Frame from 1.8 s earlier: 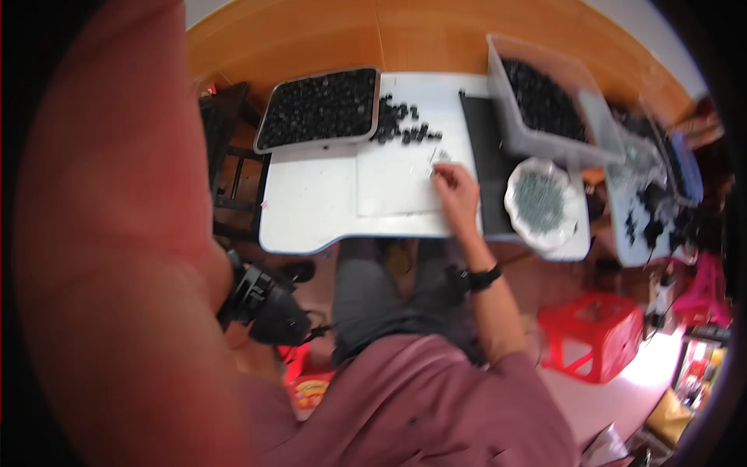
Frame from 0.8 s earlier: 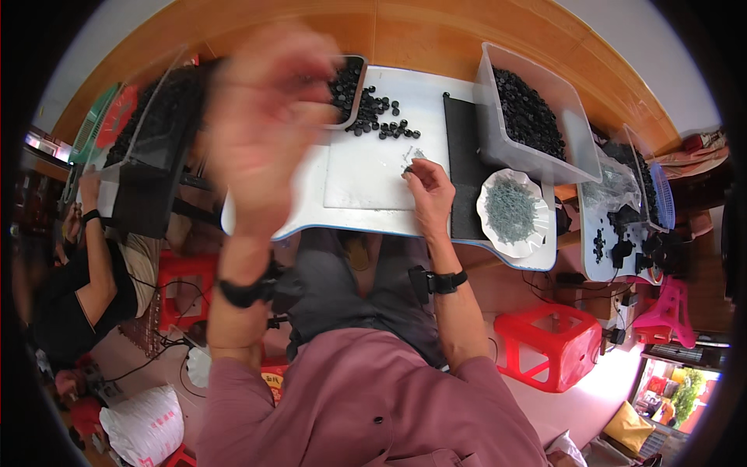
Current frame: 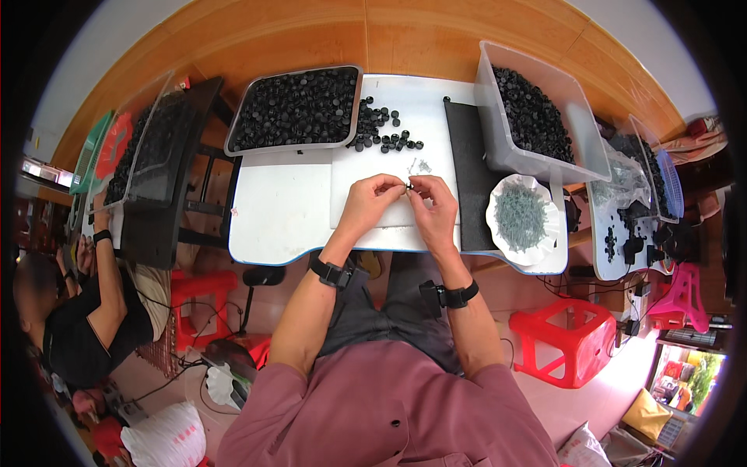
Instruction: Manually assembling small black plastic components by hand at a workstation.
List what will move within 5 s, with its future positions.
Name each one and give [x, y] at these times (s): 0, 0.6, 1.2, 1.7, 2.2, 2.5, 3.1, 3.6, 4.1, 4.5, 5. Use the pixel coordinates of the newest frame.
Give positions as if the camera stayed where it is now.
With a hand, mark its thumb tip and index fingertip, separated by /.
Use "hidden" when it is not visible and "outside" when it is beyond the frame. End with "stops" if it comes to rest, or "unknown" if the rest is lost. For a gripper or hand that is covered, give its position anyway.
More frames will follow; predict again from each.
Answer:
small black plastic cap: hidden hidden [375, 147] [378, 183] [390, 186] stops
left hand: [399, 189]/[401, 186] [397, 188]/[400, 185] [386, 159]/[378, 147] [380, 187]/[370, 177] [392, 195]/[388, 180] stops
right hand: [411, 192]/[413, 179] [408, 190]/[408, 182] [413, 186]/[416, 178] [411, 186]/[414, 179] [407, 191]/[410, 182] [404, 193]/[407, 184] [402, 195]/[403, 187] [403, 193]/[402, 185] [403, 189]/[400, 183] [401, 190]/[400, 188] [399, 193]/[398, 189]

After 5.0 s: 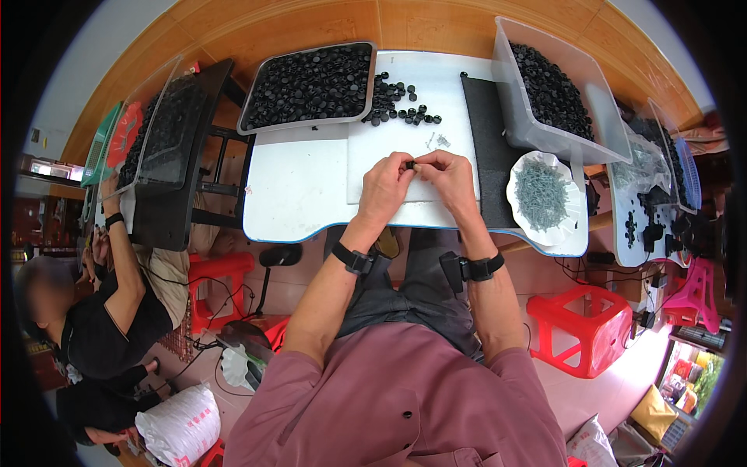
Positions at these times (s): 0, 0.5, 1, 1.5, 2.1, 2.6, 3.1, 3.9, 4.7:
left hand: [412, 169]/[408, 158] [413, 172]/[407, 156] [412, 169]/[411, 158] [414, 173]/[411, 162] [412, 171]/[410, 163] [400, 163]/[399, 154] [355, 85]/[353, 70] [360, 82]/[363, 72] [391, 164]/[389, 152]
right hand: [417, 168]/[416, 164] [418, 169]/[416, 162] [422, 168]/[415, 161] [419, 168]/[418, 164] [419, 169]/[417, 165] [418, 165]/[417, 162] [427, 156]/[427, 152] stops

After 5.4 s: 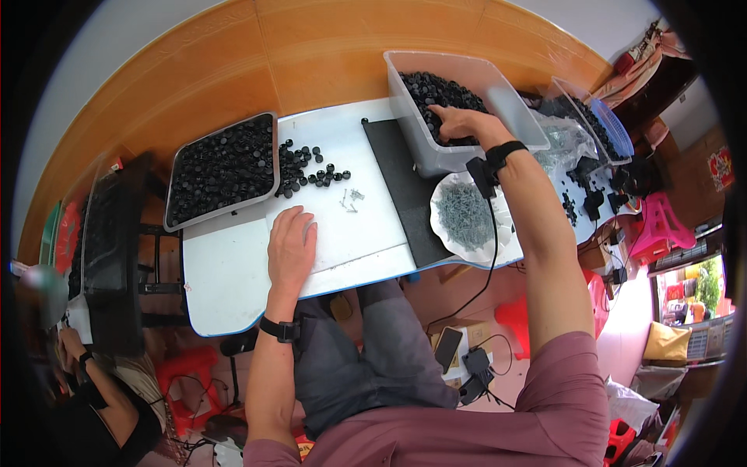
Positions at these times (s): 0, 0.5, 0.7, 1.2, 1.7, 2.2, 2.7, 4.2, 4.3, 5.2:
handful of black plastic caps: hidden hidden hidden [458, 117] [457, 116] [400, 78] [288, 206] [316, 212] stops
left hand: [309, 229]/[307, 219] [310, 229]/[307, 219] [311, 229]/[307, 221] [312, 225]/[309, 217] [313, 226]/[309, 217] [324, 230]/[320, 220] [291, 222]/[281, 207] [332, 238]/[312, 208] [329, 234]/[307, 205] [318, 225]/[293, 197]
right hand: [445, 141]/[426, 106] [444, 140]/[429, 116] [448, 137]/[432, 121] [448, 117]/[450, 108] [448, 113]/[451, 106] [372, 80]/[373, 73] [293, 212]/[288, 197] [347, 160]/[346, 147] [354, 159]/[353, 146] [358, 193]/[361, 182]

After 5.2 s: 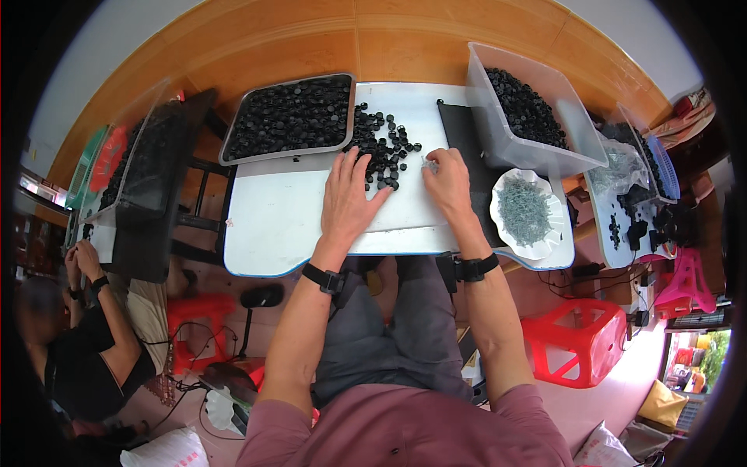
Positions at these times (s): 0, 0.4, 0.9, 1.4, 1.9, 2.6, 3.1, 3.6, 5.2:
small black plastic cap: hidden [343, 190] [347, 180] [348, 176] [345, 174] [381, 186] [382, 189] stops
small grey pin: hidden hidden hidden hidden hidden hidden hidden [442, 160] [390, 192]
left hand: [383, 188]/[364, 156] [338, 201]/[326, 182] [348, 189]/[338, 183] [353, 184]/[344, 175] [352, 179]/[346, 169] [381, 192]/[379, 182] [385, 194]/[384, 182] [386, 196]/[384, 184] [387, 200]/[381, 189]
right hand: [426, 168]/[432, 158] [434, 165]/[439, 156] [435, 167]/[436, 157] [433, 167]/[434, 160] [433, 166]/[433, 160] [454, 164]/[452, 161] [449, 160]/[447, 160] [450, 156]/[448, 154] [393, 190]/[393, 187]

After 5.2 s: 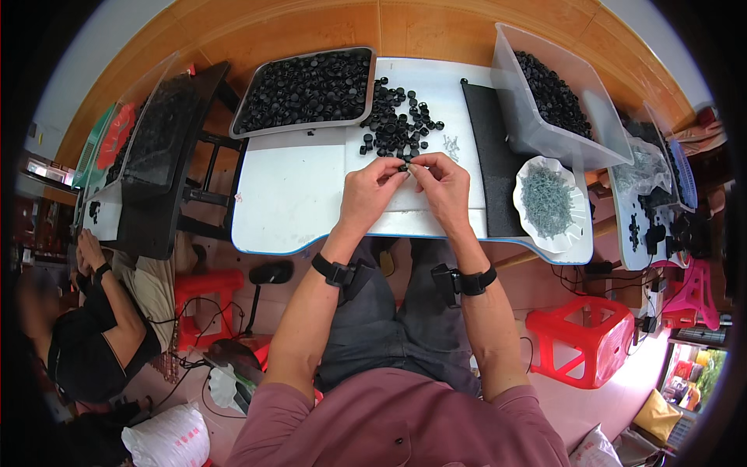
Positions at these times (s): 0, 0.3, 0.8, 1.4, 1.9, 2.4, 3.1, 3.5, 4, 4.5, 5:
small black plastic cap: [403, 168] [403, 166] [402, 163] [398, 160] [401, 166] [403, 166] [404, 166] [413, 160] [413, 156] [404, 165] [399, 170]
small black plastic cap: hidden hidden hidden hidden hidden hidden [364, 147] [364, 147] [363, 148] [389, 169] [389, 171]
left hand: [404, 175]/[399, 164] [404, 173]/[400, 160] [402, 171]/[399, 159] [401, 167]/[396, 157] [403, 171]/[400, 159] [405, 172]/[400, 156] [403, 172]/[400, 159] [401, 169]/[400, 156] [361, 156]/[357, 141] [388, 179]/[385, 163] [390, 180]/[384, 165]

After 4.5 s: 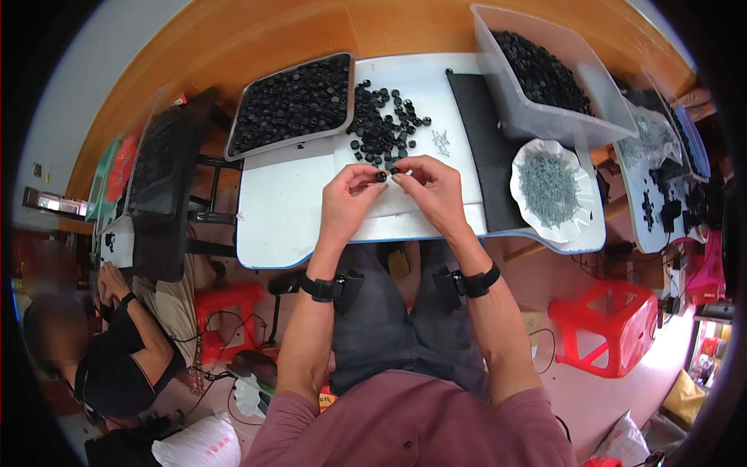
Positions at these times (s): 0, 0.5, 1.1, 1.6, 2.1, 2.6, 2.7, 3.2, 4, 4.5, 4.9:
small black plastic cap: [394, 170] [390, 176] [388, 179] [386, 180] [387, 180] [387, 182] [388, 181] [383, 181] [385, 183] hidden hidden
left hand: [381, 186]/[376, 171] [383, 188]/[375, 173] [384, 189]/[378, 173] [387, 187]/[379, 174] [388, 188]/[378, 175] [389, 188]/[381, 175] [389, 189]/[380, 175] [388, 189]/[383, 175] [390, 190]/[388, 180] [319, 119]/[304, 96] [379, 174]/[369, 163]
right hand: [396, 178]/[396, 166] [392, 183]/[392, 170] [391, 185]/[390, 174] [393, 177]/[390, 172] [393, 180]/[389, 175] [396, 181]/[390, 174] [397, 182]/[390, 174] [393, 183]/[385, 177] [412, 170]/[406, 164] [418, 154]/[415, 145] [425, 151]/[425, 147]

